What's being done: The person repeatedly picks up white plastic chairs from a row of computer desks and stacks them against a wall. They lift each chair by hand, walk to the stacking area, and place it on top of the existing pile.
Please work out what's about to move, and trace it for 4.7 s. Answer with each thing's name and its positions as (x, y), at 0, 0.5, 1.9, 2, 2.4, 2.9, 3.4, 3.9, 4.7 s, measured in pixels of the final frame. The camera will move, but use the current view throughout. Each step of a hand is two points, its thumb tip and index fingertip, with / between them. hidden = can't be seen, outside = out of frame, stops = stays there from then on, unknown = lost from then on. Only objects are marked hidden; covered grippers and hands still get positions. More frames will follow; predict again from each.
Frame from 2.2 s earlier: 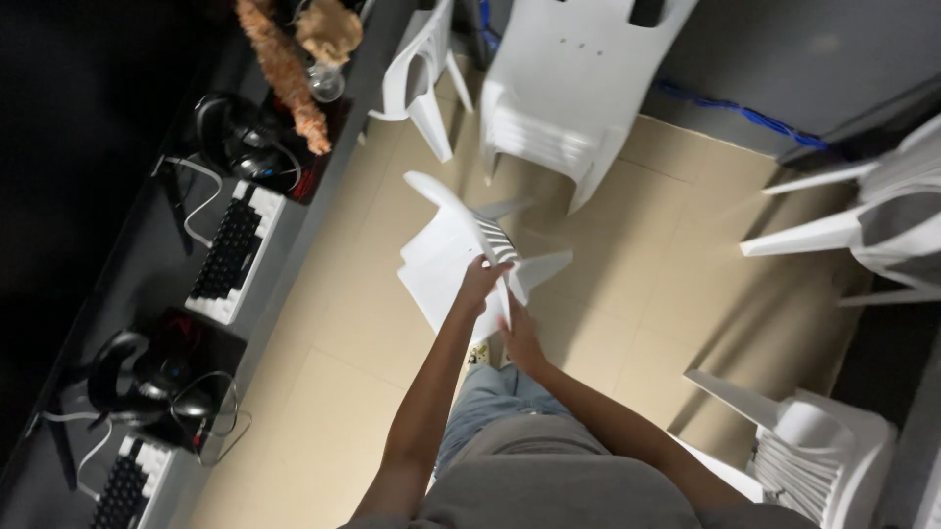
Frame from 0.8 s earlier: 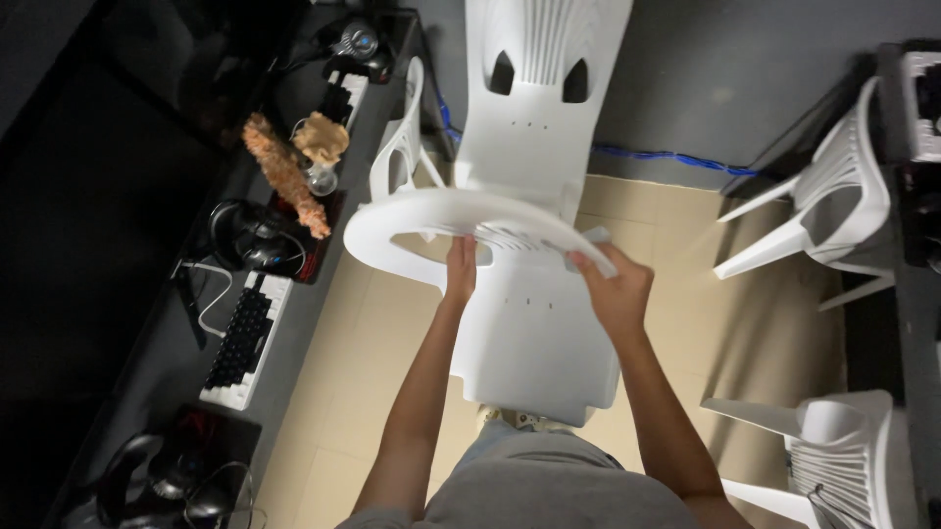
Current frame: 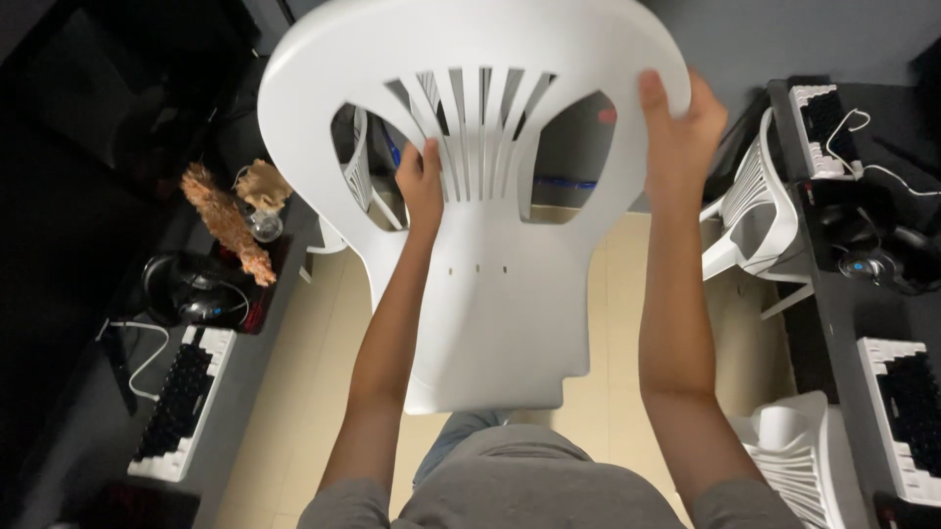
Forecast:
white plastic chair: (478, 228) (463, 123) (482, 117) stops
white plastic chair: (350, 169) (350, 169) (350, 169) (350, 169) (350, 169) (350, 169) (368, 191) (381, 190) (371, 254)
left hand: (432, 141)/(437, 147) (419, 14)/(426, 35) (460, 35)/(460, 45) (451, 34)/(456, 40) (412, 65)/(422, 71) (354, 180)/(365, 179) (336, 226)/(347, 226) (350, 229)/(356, 228) (411, 298)/(412, 309)
right hand: (645, 72)/(645, 64) outside outside/(558, 0) outside (542, 5)/outside (405, 136)/(399, 134) (359, 165)/(370, 175) (378, 191)/(379, 190) (414, 239)/(411, 241)

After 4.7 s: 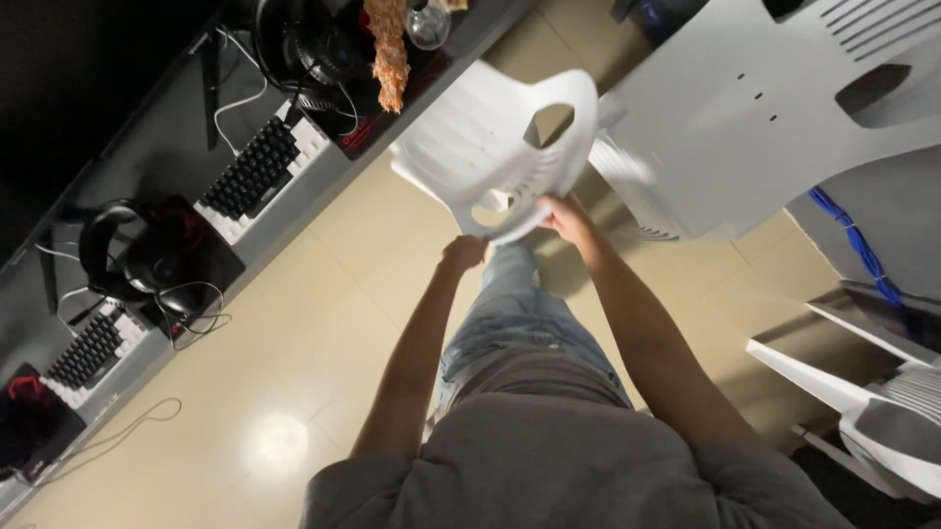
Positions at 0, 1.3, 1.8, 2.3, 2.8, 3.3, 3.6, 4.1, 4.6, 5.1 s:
white plastic chair: (493, 147) (471, 281) (471, 280) (482, 324) (464, 336) (494, 331) (503, 355) (531, 360) (699, 332) (930, 208)
left hand: (491, 243)/(484, 248) (498, 348)/(513, 315) (471, 315)/(489, 283) (482, 301)/(484, 293) (434, 293)/(451, 269) (490, 273)/(502, 252) (505, 295)/(510, 289) (567, 299)/(527, 292) (893, 244)/(760, 219) outside
right hand: (539, 198)/(537, 189) (485, 333)/(496, 321) (447, 366)/(469, 332) (479, 393)/(488, 380) (457, 419)/(467, 410) (487, 500)/(497, 492) outside outside outside unknown

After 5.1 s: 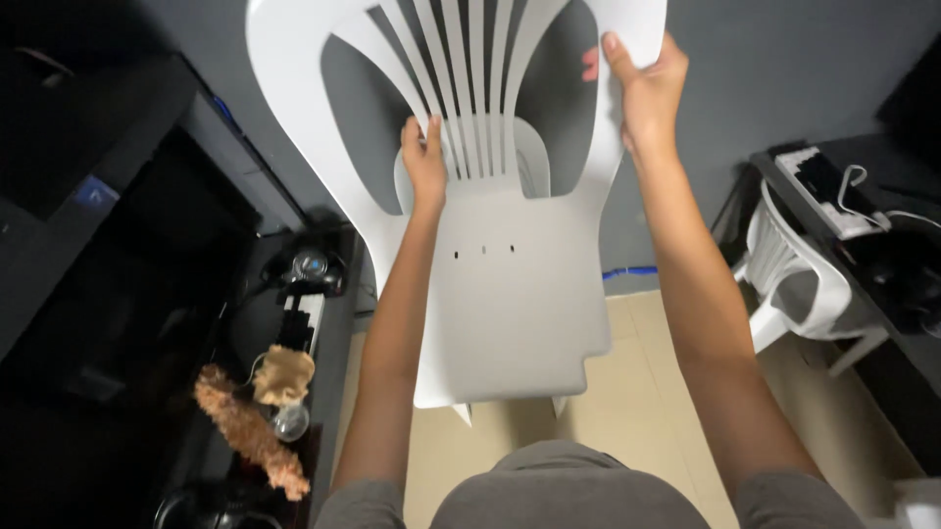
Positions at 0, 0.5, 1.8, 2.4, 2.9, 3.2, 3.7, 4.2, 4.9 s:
white plastic chair: (482, 209) (488, 220) (482, 244) stops
white plastic chair: (791, 276) (791, 276) (791, 276) (791, 276) (791, 276) (791, 276) (791, 276) (757, 261) (717, 282)
left hand: (435, 114)/(434, 129) (455, 145)/(450, 151) (483, 191)/(489, 195) (604, 278)/(609, 289) (693, 323)/(698, 335) (733, 303)/(734, 315) (771, 260)/(768, 268) (779, 269)/(777, 279) (685, 266)/(677, 253)
right hand: (607, 34)/(607, 30) (562, 80)/(562, 78) (556, 199)/(574, 180) (661, 349)/(681, 342) (760, 371)/(777, 363) (779, 350)/(792, 340) (825, 286)/(839, 274) (813, 277)/(816, 264) (693, 310)/(694, 291)

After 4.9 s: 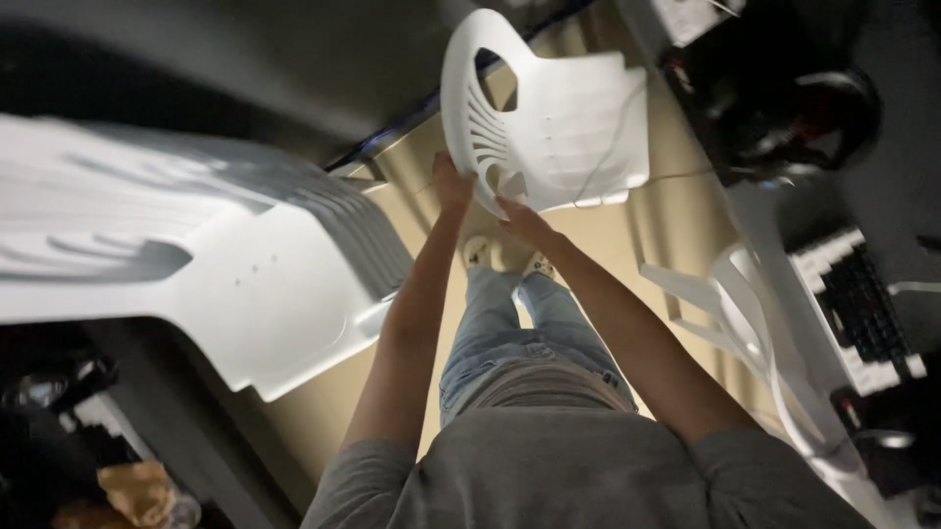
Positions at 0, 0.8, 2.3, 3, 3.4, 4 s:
white plastic chair: (529, 132) (469, 125) (475, 105) (450, 115) (443, 110) (453, 95)
left hand: (474, 171)/(460, 156) (366, 85)/(363, 53) (387, 11)/outside (344, 39)/(338, 11) (357, 64)/(333, 37) (462, 178)/(455, 147)
right hand: (497, 220)/(494, 192) (420, 184)/(421, 156) (451, 29)/(451, 13) outside (427, 1)/outside (480, 158)/(496, 121)

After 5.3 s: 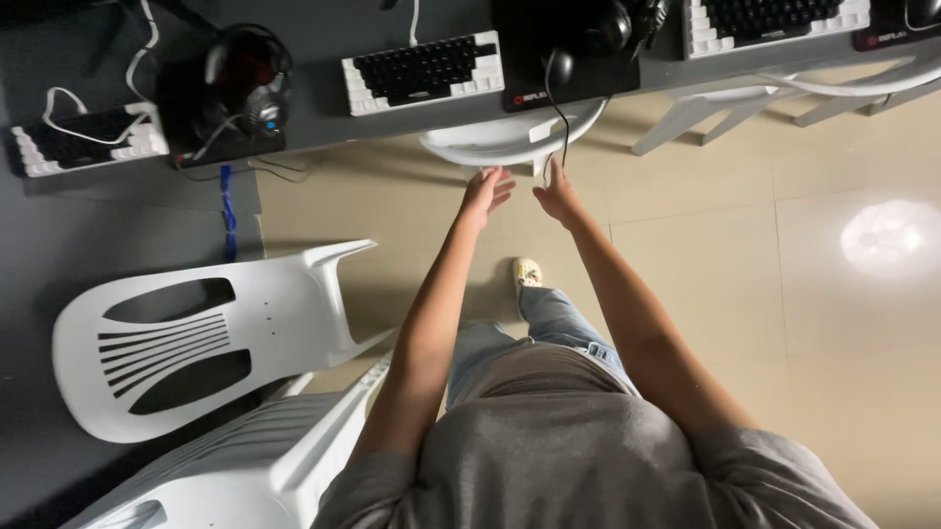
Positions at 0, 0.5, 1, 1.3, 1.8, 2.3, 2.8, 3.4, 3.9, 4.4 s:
white plastic chair: (507, 140) (507, 140) (466, 181) (452, 186) (433, 216) (420, 243) (407, 252) (348, 258) (233, 297) (169, 340)
left hand: (499, 167)/(504, 167) (487, 146)/(479, 148) (411, 230)/(410, 230) (419, 256)/(407, 253) (411, 286)/(410, 284) (400, 322)/(400, 320) (369, 350)/(351, 330) (202, 484)/(162, 427) outside outside
right hand: (535, 189)/(551, 159) (555, 155)/(569, 117) (520, 224)/(518, 221) (476, 272)/(479, 252) (421, 279)/(425, 281) (302, 268)/(307, 240) (291, 277)/(282, 260) (146, 266)/(141, 251) outside/(12, 309) outside

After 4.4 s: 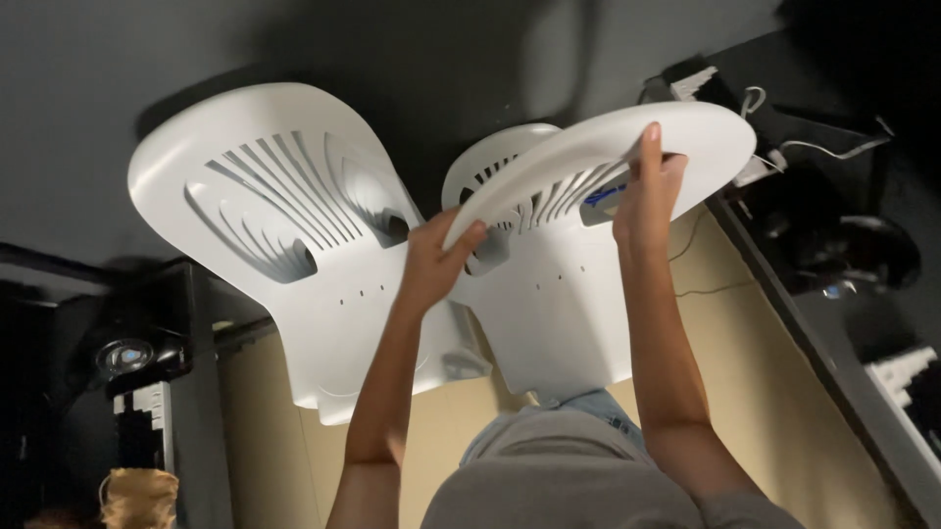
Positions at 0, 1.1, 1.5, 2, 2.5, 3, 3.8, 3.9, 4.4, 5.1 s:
white plastic chair: (559, 250) (520, 216) (516, 229) (511, 232) (511, 232) (511, 232) (511, 232) (511, 232) (511, 232) hidden
left hand: (481, 226)/(482, 218) (440, 138)/(431, 147) (441, 153)/(431, 159) (443, 165)/(435, 158) (488, 252)/(489, 238) (576, 351)/(583, 339) outside outside outside outside
right hand: (657, 130)/(651, 132) (522, 95)/(527, 106) (528, 121)/(528, 130) (531, 150)/(529, 144) (538, 236)/(540, 228) (640, 357)/(641, 346) outside outside outside outside

